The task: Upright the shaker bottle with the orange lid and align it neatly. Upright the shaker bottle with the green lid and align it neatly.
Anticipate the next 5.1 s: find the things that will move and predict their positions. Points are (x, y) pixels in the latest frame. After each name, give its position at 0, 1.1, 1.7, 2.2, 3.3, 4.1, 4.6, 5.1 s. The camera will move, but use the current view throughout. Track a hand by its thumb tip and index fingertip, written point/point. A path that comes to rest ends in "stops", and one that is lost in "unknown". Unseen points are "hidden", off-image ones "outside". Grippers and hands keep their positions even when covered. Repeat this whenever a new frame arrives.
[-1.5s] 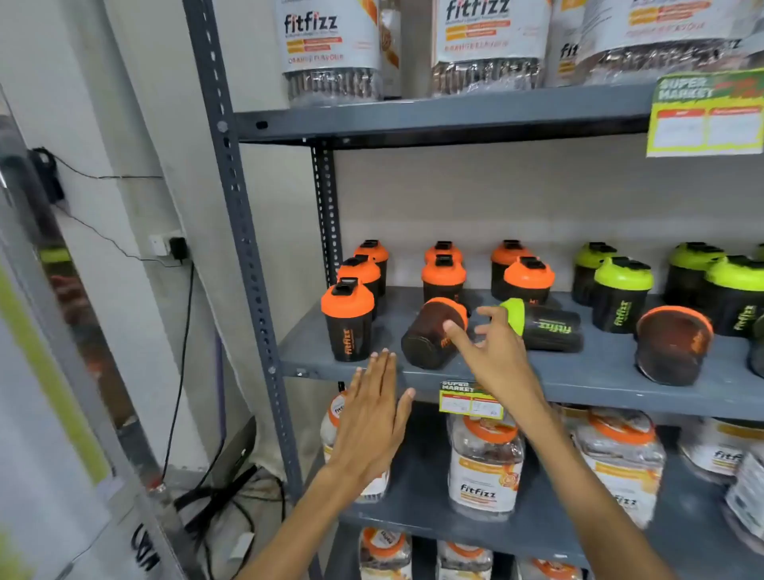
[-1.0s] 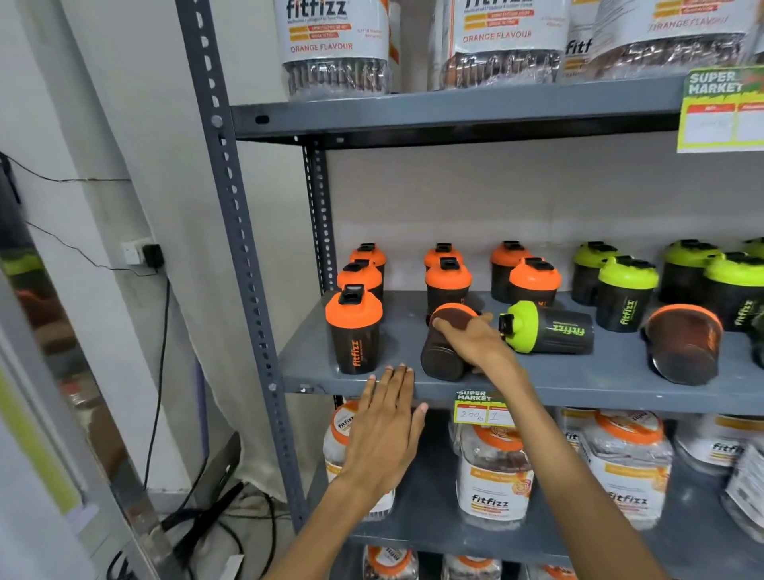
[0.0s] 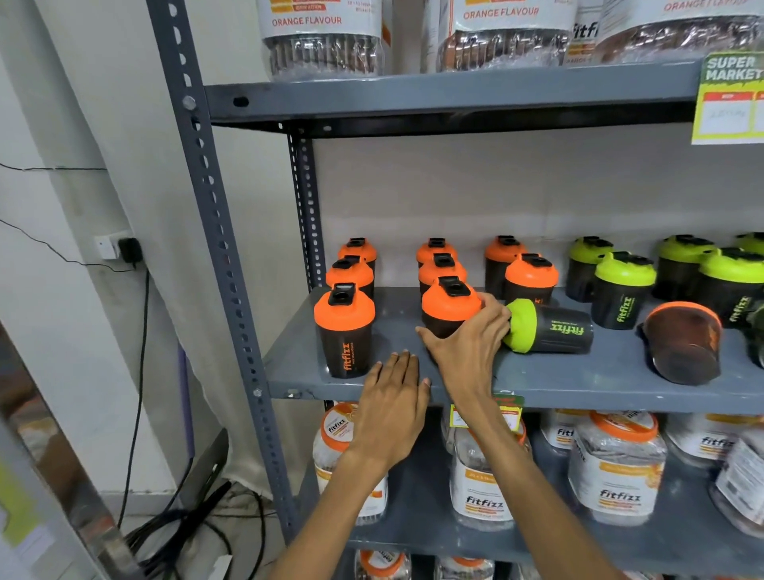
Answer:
black shaker bottle with green lid: (548, 328) (547, 326) (620, 315) (626, 317) stops
black shaker bottle with orange lid: (683, 342) (683, 342) (683, 342) (677, 341) (584, 323) (552, 325) stops
left hand: (420, 382)/(411, 365) (424, 372)/(413, 354) (425, 369)/(413, 352) (424, 370)/(414, 353) (424, 372)/(414, 354) (425, 376)/(413, 365) (664, 426)/(634, 395) outside/(742, 345)
right hand: (417, 330)/(480, 298) (546, 358)/(529, 310) (607, 306)/(666, 284) (682, 305)/(733, 305) (559, 360)/(625, 317) (544, 363)/(597, 330) outside outside

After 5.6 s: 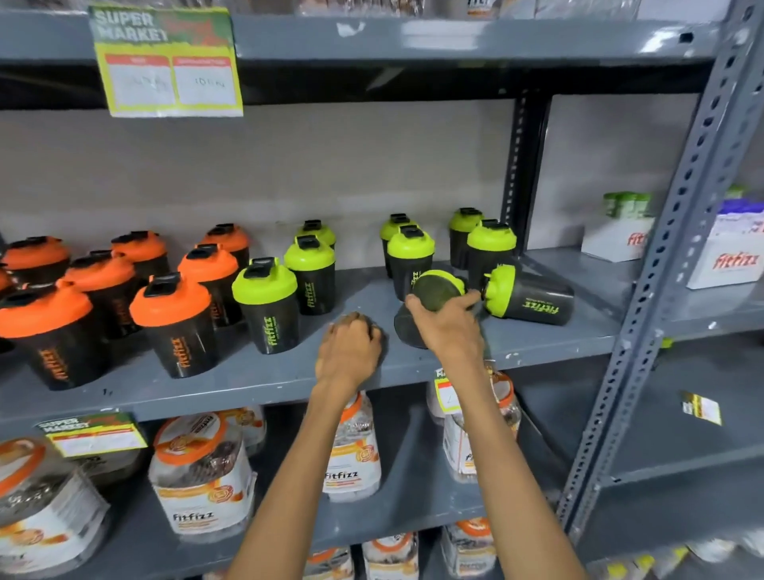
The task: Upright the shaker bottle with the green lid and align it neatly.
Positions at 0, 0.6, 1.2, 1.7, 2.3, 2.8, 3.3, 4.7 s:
black shaker bottle with green lid: (430, 306) (437, 285) (432, 293) stops
black shaker bottle with green lid: (529, 295) (529, 295) (529, 295) (521, 289) (525, 277) (528, 282) (521, 281) (526, 286)
left hand: (373, 326)/(368, 336) (374, 326)/(370, 334) (383, 330)/(373, 335) (387, 327)/(377, 329) (392, 326)/(382, 327) (402, 321)/(370, 306) (468, 309)/(406, 302) (464, 318)/(420, 295)
right hand: (410, 294)/(473, 295) (414, 310)/(471, 270) (445, 315)/(477, 284) (532, 323)/(529, 262) (511, 300)/(550, 267) (518, 315)/(568, 279) (496, 308)/(544, 280) (503, 316)/(548, 289)

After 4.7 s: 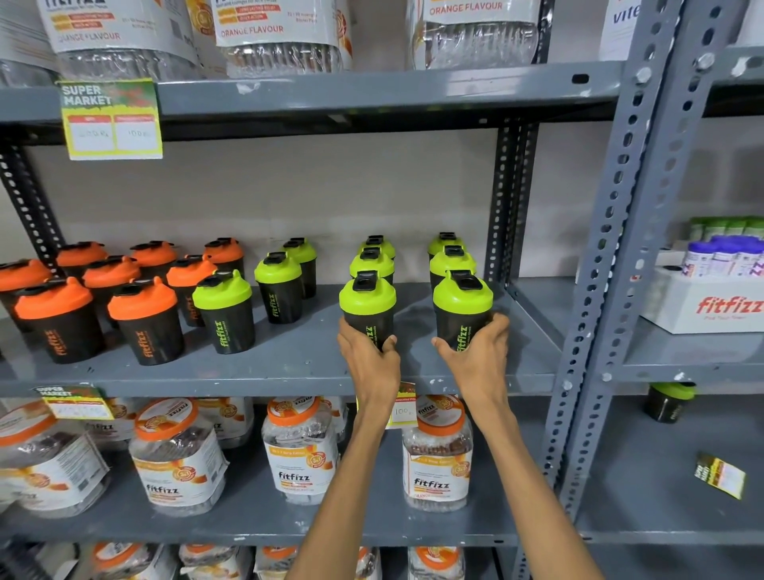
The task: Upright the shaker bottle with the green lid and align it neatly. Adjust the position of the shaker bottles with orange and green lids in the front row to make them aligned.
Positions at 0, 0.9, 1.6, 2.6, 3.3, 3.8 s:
black shaker bottle with green lid: (226, 312) (226, 312) (226, 312) (248, 318) stops
left hand: (392, 339)/(352, 313) (394, 340)/(318, 320) (161, 342)/(102, 326) (172, 342)/(142, 317) (99, 358)/(62, 339) outside
right hand: (433, 341)/(484, 318) (420, 361)/(465, 335) (193, 338)/(255, 308) (221, 345)/(264, 324) (188, 356)/(222, 334) outside/(40, 325)

